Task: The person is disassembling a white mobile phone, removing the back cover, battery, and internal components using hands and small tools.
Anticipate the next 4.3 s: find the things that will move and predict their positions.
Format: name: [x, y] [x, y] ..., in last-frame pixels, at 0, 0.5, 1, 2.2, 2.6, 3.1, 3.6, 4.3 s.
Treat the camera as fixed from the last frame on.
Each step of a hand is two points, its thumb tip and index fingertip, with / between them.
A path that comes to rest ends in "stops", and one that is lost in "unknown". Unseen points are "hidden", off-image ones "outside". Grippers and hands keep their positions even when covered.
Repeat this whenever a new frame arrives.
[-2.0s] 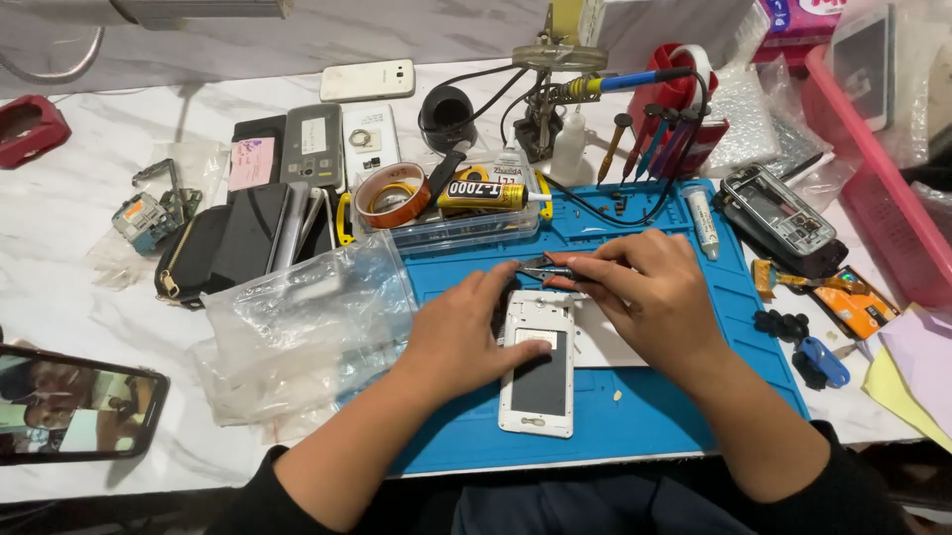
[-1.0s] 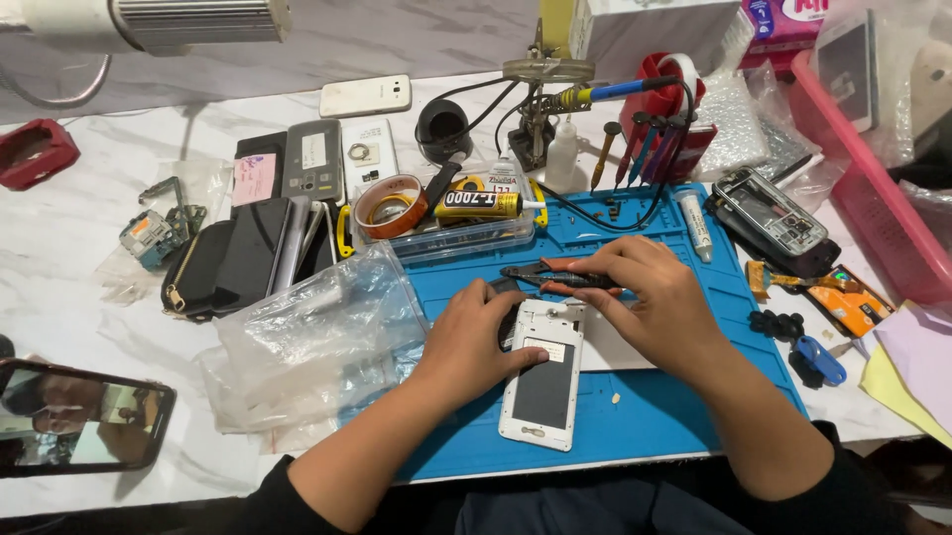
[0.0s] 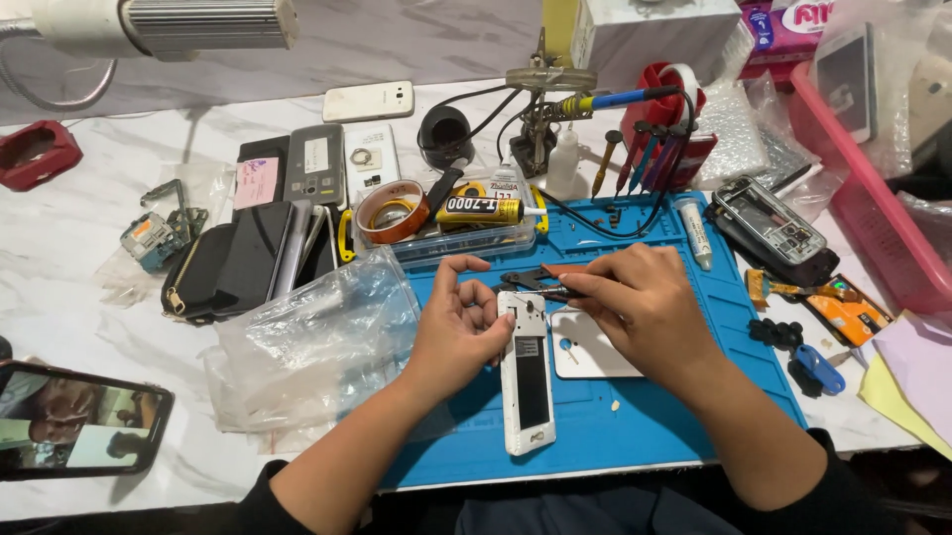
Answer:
small black screwdriver: [580, 296] [579, 287] [579, 288] [564, 291] [566, 290] [569, 290] [560, 293] [544, 304]
left hand: [507, 318]/[486, 269] [510, 320]/[489, 271] [512, 323]/[490, 273] [506, 320]/[490, 274] [506, 321]/[490, 274] [508, 321]/[492, 275] [510, 322]/[494, 274] [513, 335]/[507, 278]
right hand: [573, 293]/[567, 282] [564, 284]/[555, 276] [573, 278]/[546, 278] [554, 293]/[544, 282] [554, 293]/[546, 283] [558, 295]/[548, 281] [562, 284]/[548, 278] [559, 299]/[559, 297]

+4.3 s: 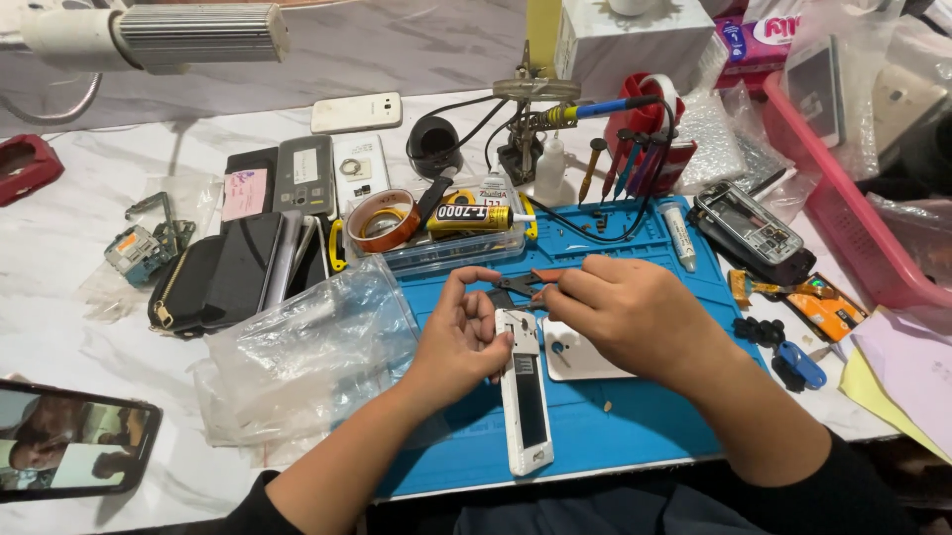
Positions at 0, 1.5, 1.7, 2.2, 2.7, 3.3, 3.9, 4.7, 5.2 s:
white phone back cover: [598, 357] [598, 357] [598, 357] [598, 357] [598, 357] [637, 321] [623, 331] [581, 364] [580, 364]
small black screwdriver: [537, 305] [537, 306] [545, 301] [627, 286] [623, 286] [631, 283] [624, 283] stops
left hand: [507, 337]/[499, 281] [503, 337]/[497, 272] [505, 335]/[501, 272] [493, 343]/[516, 302] [487, 334]/[505, 316] [539, 308]/[557, 311] [543, 314]/[548, 314] [541, 288]/[542, 314] [540, 289]/[544, 312]
right hand: [551, 300]/[551, 297] [539, 305]/[554, 302] [557, 296]/[575, 294] [634, 298]/[635, 276] [630, 316]/[629, 296] [637, 292]/[636, 288] [630, 306]/[622, 297] [620, 324]/[618, 321] [621, 314]/[619, 312]

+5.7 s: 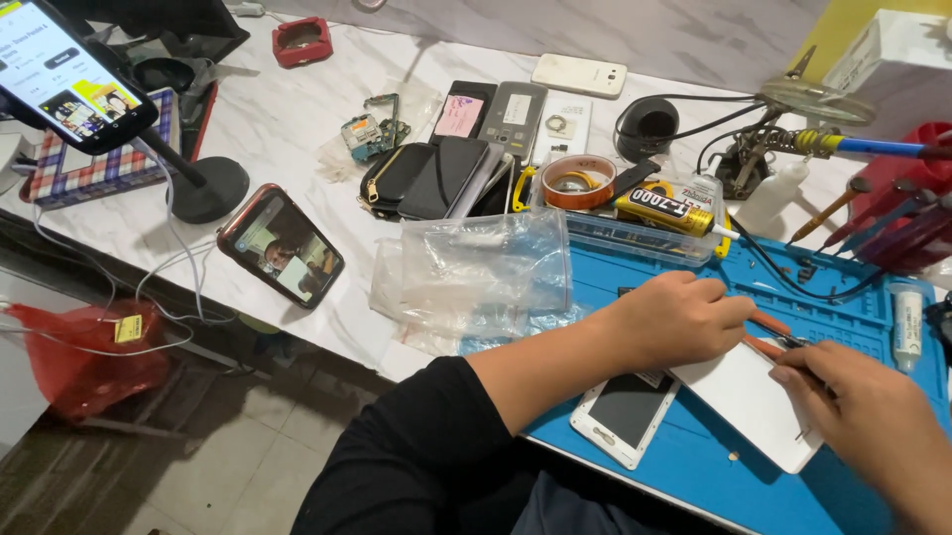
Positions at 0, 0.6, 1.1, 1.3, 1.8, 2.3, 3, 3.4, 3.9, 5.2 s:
left hand: [729, 306]/[710, 336] [712, 305]/[709, 317] [707, 300]/[703, 322] [707, 305]/[711, 320] [721, 317]/[713, 319] [726, 326]/[724, 318] [723, 316]/[725, 321] [725, 318]/[720, 319] [720, 325]/[719, 321] [721, 334]/[716, 329]
right hand: [783, 379]/[782, 372] [782, 377]/[781, 370] [782, 378]/[781, 371] [778, 382]/[778, 370] [785, 375]/[783, 373] [793, 364]/[791, 367] stops

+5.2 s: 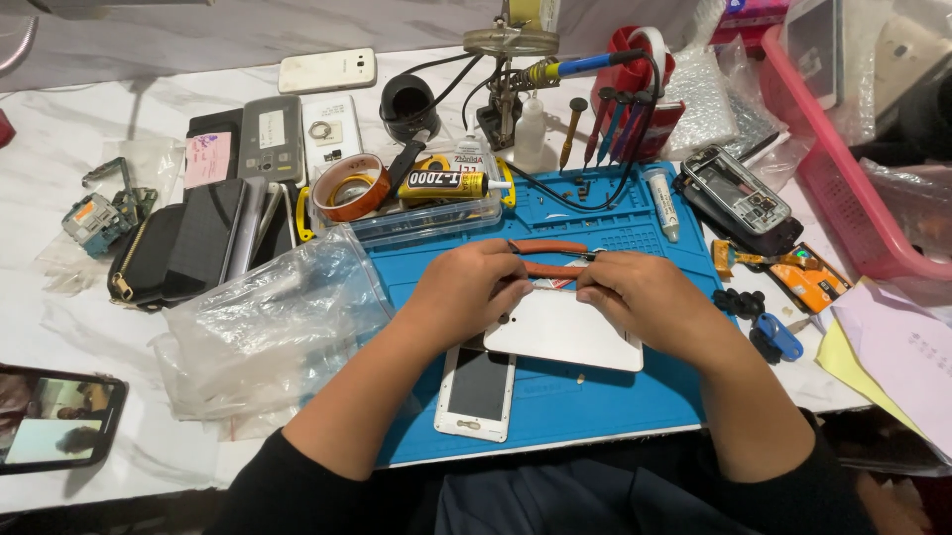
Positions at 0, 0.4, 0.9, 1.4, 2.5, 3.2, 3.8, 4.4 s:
small black screwdriver: [593, 257] [597, 257] [598, 256] [598, 256] [597, 255] [592, 259] [597, 258] [629, 261]
left hand: [523, 286]/[519, 282] [519, 280]/[518, 288] [517, 297]/[524, 293] [517, 304]/[523, 292] [522, 262]/[512, 280] [527, 273]/[510, 276] [520, 274]/[515, 280] [534, 289]/[533, 290]
right hand: [584, 287]/[588, 295] [585, 291]/[590, 304] [585, 290]/[588, 300] [584, 291]/[591, 300] [589, 281]/[592, 289] [590, 290]/[591, 296] [592, 288]/[596, 294] [549, 301]/[548, 285]

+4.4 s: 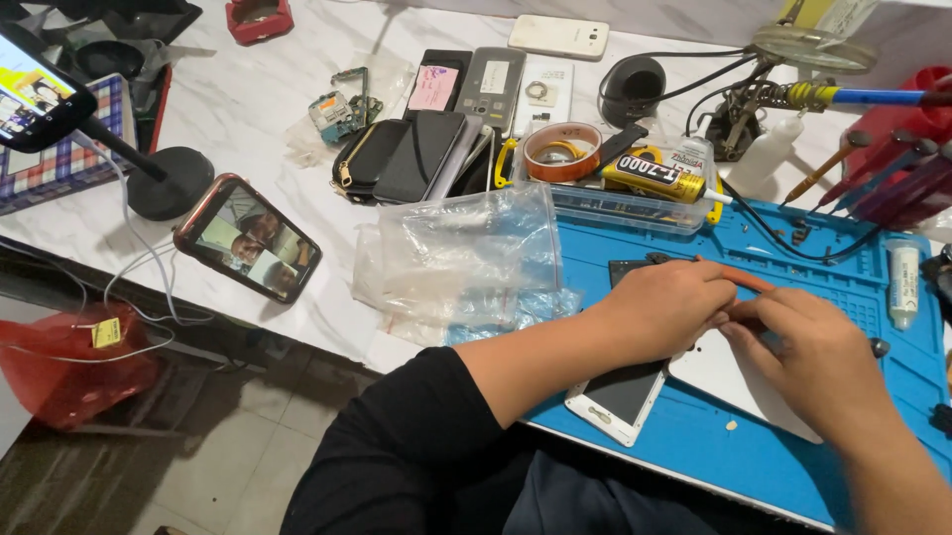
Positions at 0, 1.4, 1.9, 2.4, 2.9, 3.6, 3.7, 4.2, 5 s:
white phone back cover: [741, 379] [748, 372] [735, 375] [730, 370] [724, 378] [721, 364] [724, 366] [721, 349] [707, 303]
left hand: [716, 316]/[713, 316] [715, 314]/[718, 310] [726, 309]/[738, 301] [728, 307]/[722, 312] [724, 308]/[721, 306] [721, 303]/[707, 301] [718, 293]/[702, 302] [710, 267]/[714, 256] [674, 253]/[703, 235]
right hand: [727, 334]/[731, 318] [737, 325]/[741, 320] [738, 324]/[736, 315] [744, 323]/[751, 320] [746, 324]/[751, 320] [745, 317]/[748, 313] [738, 319]/[739, 315] [761, 332]/[738, 339] [722, 357]/[727, 345]

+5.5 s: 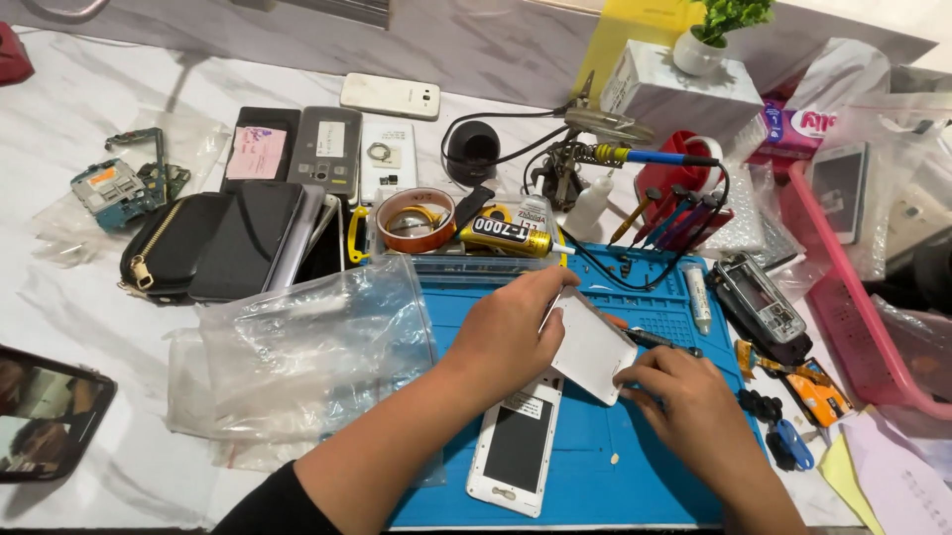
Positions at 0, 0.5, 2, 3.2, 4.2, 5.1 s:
white phone back cover: [588, 346] [595, 357] [663, 365] [602, 355] [594, 370] [597, 375]
left hand: [556, 313]/[576, 283] [576, 339]/[587, 308] [584, 348]/[610, 325] [573, 330]/[574, 317] [582, 338]/[579, 338] [590, 335]/[607, 306]
right hand: [627, 396]/[620, 382] [625, 395]/[619, 399] [740, 364]/[736, 337] [629, 332]/[621, 328] [599, 339]/[609, 335] [609, 351]/[607, 338]

